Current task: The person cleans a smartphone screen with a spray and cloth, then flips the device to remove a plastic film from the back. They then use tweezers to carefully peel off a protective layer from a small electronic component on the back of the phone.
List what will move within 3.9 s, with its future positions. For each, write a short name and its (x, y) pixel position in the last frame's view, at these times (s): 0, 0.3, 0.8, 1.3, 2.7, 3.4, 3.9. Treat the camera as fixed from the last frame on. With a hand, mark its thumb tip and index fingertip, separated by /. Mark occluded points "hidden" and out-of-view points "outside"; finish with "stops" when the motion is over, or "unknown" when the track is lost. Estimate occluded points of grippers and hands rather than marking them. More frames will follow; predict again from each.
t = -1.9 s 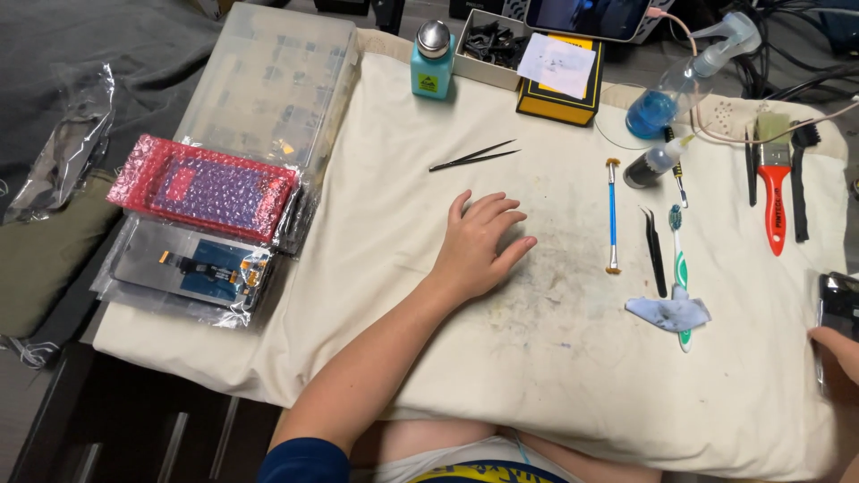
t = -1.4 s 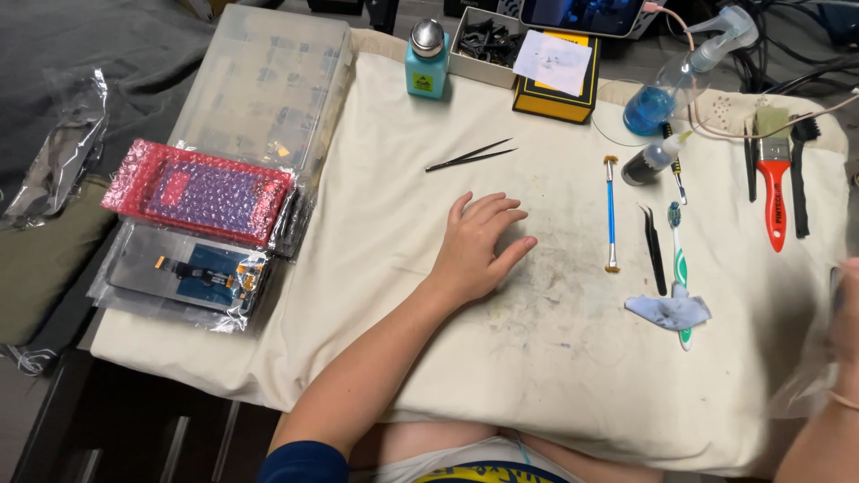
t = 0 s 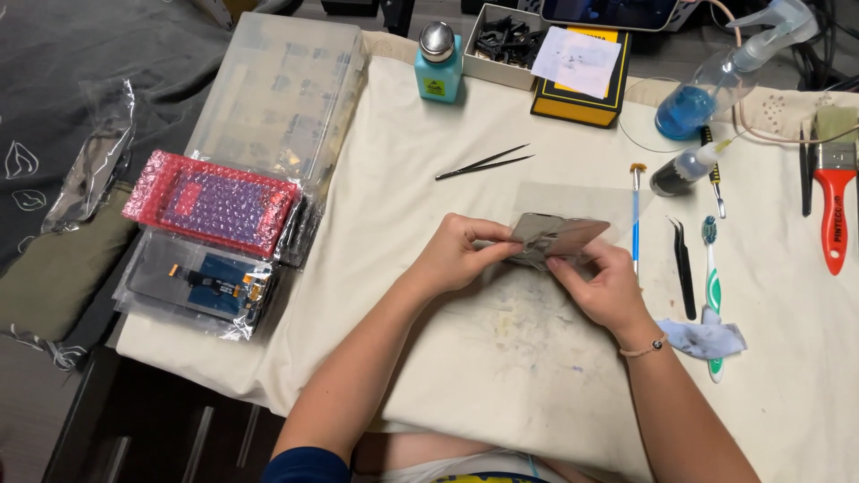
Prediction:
gray-backed phone screen panel with orange flex cable: (558, 236) (560, 239) (548, 218) (567, 245) (548, 200) (546, 205) (541, 225)
clear plastic sleeve: (564, 231) (549, 250) (531, 259) (554, 267) (540, 236) (418, 173) (396, 176)
left hand: (520, 251)/(527, 241) (519, 257)/(528, 253) (522, 249)/(522, 245) (542, 288)/(551, 259) (522, 251)/(501, 183) (395, 190)/(388, 133) (454, 198)/(442, 157)
right hand: (549, 260)/(549, 248) (583, 255)/(613, 210) (546, 260)/(548, 258) (628, 221)/(622, 218) (642, 248)/(621, 197) (550, 254)/(552, 229) (530, 275)/(537, 257)

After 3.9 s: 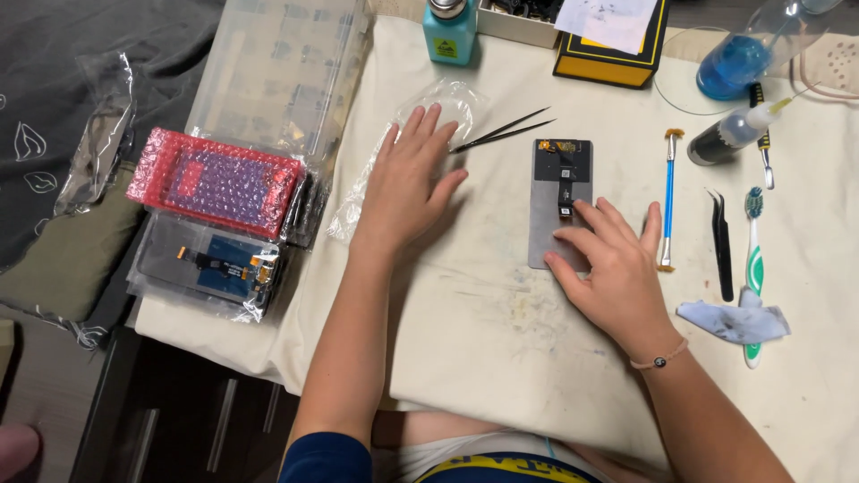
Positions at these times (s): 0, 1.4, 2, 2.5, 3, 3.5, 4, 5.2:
gray-backed phone screen panel with orange flex cable: (561, 204) (546, 221) stops
clear plastic sleeve: (403, 150) (382, 165) stops
straight black tweezers: (501, 133) (508, 205) (501, 213) (503, 216) (511, 220) (522, 222) (522, 226) (527, 218)
curved black tweezers: (722, 247) (611, 234) (591, 224) (588, 238) (590, 235) (591, 239) (583, 218) (579, 217)
left hand: (466, 173)/(453, 127) (505, 218)/(530, 192) (489, 217)/(512, 207) (490, 222)/(507, 211) (503, 221)/(504, 235) (515, 221)/(506, 238) (513, 225)/(500, 240) (516, 220)/(505, 234)
right hand: (549, 255)/(556, 235) (603, 238)/(594, 212) (587, 226)/(574, 215) (583, 236)/(572, 227) (584, 234)/(572, 223) (584, 239)/(571, 230) (582, 215)/(571, 206) (582, 212)/(570, 206)

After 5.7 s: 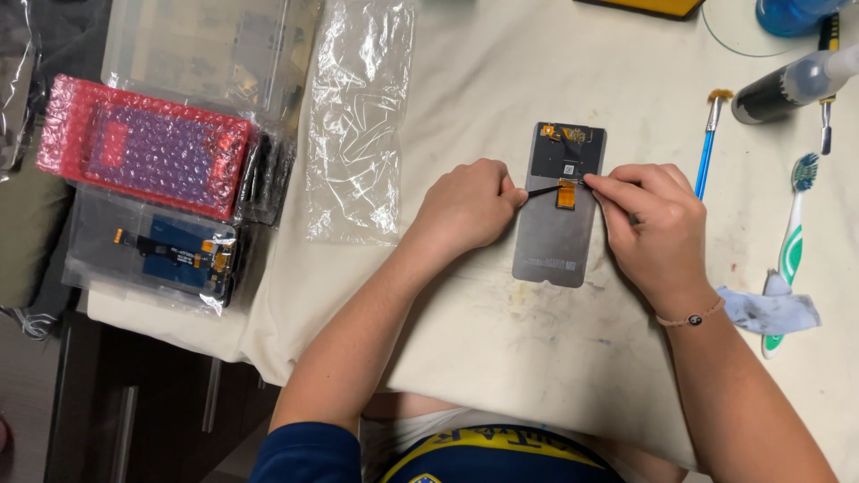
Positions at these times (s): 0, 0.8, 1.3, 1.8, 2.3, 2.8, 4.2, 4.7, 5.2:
curved black tweezers: (603, 199) (606, 198) (608, 198) (610, 198) (611, 200) (611, 199) (609, 199) (598, 196) (639, 171)
right hand: (605, 184)/(588, 180) (605, 183)/(589, 177) (602, 187)/(591, 179) (608, 187)/(596, 180) (607, 188)/(595, 182) (606, 188)/(595, 180) (602, 184)/(592, 182) (600, 182)/(583, 181) (646, 168)/(635, 159)

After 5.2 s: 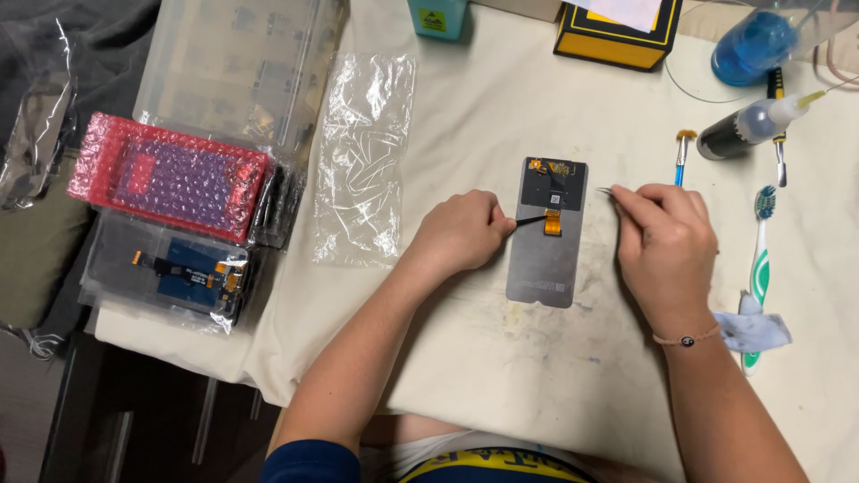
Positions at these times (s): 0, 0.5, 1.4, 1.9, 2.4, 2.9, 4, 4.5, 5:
gray-backed phone screen panel with orange flex cable: (548, 232) (548, 232) (548, 232) (548, 232) (548, 232) (548, 232) (550, 262) stops
straight black tweezers: (522, 223) (523, 223) (523, 222) (523, 223) (523, 223) (524, 224) (520, 182) (496, 211) (487, 205)
curved black tweezers: (619, 201) (634, 214) (595, 225) (594, 225) (589, 225) (615, 213) (582, 215) (573, 217) (563, 224)
left hand: (508, 221)/(495, 237) (508, 222)/(493, 237) (507, 220)/(495, 237) (509, 220)/(495, 236) (510, 221)/(495, 236) (510, 222)/(493, 238) (505, 185)/(505, 210) (483, 209)/(472, 220) (475, 206)/(465, 219)
right hand: (625, 198)/(614, 190) (643, 218)/(632, 208) (590, 217)/(579, 211) (586, 215)/(578, 210) (582, 212)/(572, 211) (616, 210)/(607, 198) (567, 210)/(558, 194) (562, 209)/(551, 198) (562, 216)/(550, 214)

